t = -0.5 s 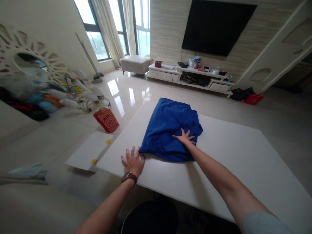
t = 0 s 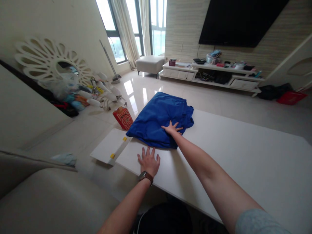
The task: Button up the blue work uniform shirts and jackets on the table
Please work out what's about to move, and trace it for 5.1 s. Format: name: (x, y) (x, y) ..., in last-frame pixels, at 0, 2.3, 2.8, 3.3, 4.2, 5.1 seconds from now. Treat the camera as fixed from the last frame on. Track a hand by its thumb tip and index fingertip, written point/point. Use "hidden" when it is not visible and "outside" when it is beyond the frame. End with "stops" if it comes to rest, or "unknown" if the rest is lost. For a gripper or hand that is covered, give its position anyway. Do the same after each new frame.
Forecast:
blue work shirt with yellow stripes: (160, 118) hidden hidden (249, 181) (242, 171) (254, 173)

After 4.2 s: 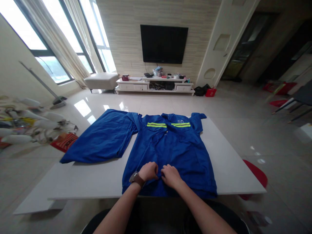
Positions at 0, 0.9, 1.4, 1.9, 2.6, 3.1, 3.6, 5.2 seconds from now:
blue work shirt with yellow stripes: (168, 151) (169, 149) (168, 150) (169, 150) (166, 157) (165, 163) (168, 161) (164, 162)
left hand: (156, 179)/(156, 174) (163, 165)/(164, 169) (154, 197)/(157, 197) (158, 173)/(161, 162) (154, 173)/(158, 167) (155, 170)/(157, 168) (158, 169)/(160, 169) (157, 194)/(162, 187)
right hand: (163, 176)/(162, 174) (166, 167)/(162, 167) (173, 160)/(170, 160) (172, 178)/(169, 168) (178, 180)/(174, 171) (168, 131)/(169, 130) (167, 129)/(167, 128) (211, 167)/(205, 161)

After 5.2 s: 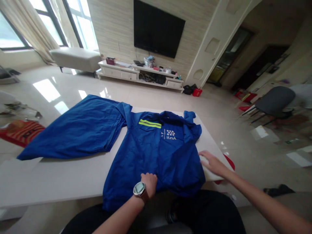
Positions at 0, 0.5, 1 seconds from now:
blue work shirt with yellow stripes: (156, 156) (165, 159) (161, 167)
left hand: (152, 188)/(155, 180) (137, 174)/(134, 174) (82, 219)/(80, 205)
right hand: (203, 159)/(197, 154) (179, 201)/(172, 184) (240, 223)/(234, 204)

